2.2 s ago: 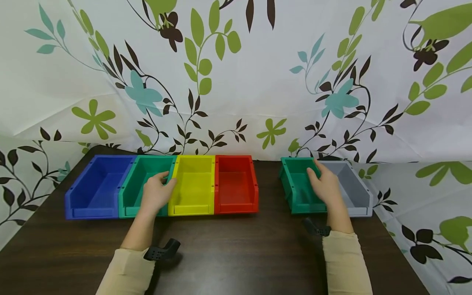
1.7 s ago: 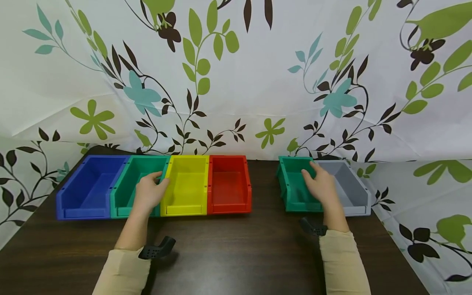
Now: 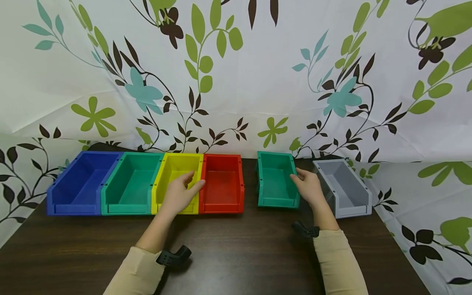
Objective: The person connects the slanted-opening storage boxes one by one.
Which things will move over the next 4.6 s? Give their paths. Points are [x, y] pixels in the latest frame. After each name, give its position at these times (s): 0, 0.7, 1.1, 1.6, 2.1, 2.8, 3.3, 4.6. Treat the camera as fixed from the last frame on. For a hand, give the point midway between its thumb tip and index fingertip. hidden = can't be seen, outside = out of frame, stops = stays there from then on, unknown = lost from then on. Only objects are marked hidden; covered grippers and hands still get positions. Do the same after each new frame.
green storage bin: [277, 179] [275, 179] [271, 178] [268, 175] stops
right hand: [295, 172] [293, 171] [289, 169] [287, 167] [285, 168] [285, 166] [283, 166] [246, 178]

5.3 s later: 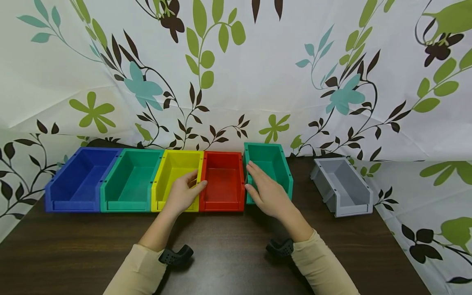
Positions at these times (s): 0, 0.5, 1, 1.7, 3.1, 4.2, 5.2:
connected row of blue, green, yellow and red storage bins: [151, 181] [151, 181] [151, 181] [151, 181] [151, 181] [134, 180] [128, 180]
green storage bin: [267, 174] [266, 175] [266, 175] [266, 177] [264, 183] [248, 184] [242, 183]
gray storage bin: [343, 187] [343, 187] [343, 187] [343, 187] [343, 187] [339, 188] [321, 185]
right hand: [245, 177] [244, 178] [243, 178] [242, 180] [239, 189] [348, 167] [341, 178]

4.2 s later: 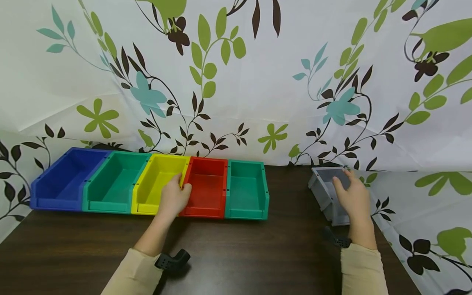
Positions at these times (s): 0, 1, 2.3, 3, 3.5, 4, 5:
gray storage bin: [336, 195] [318, 192] [292, 189] [288, 183] stops
left hand: [179, 179] [202, 180] [221, 185] stops
right hand: [344, 175] [338, 186] [309, 184] [308, 179] [305, 180] [306, 178] [300, 172]

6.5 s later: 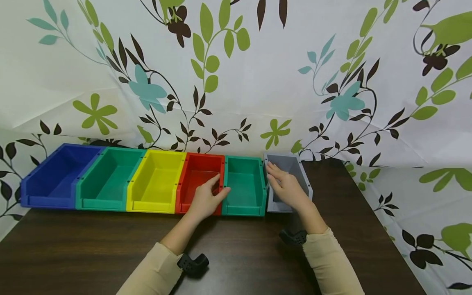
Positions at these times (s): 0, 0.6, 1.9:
right hand: [267, 172] [264, 176] [260, 180]

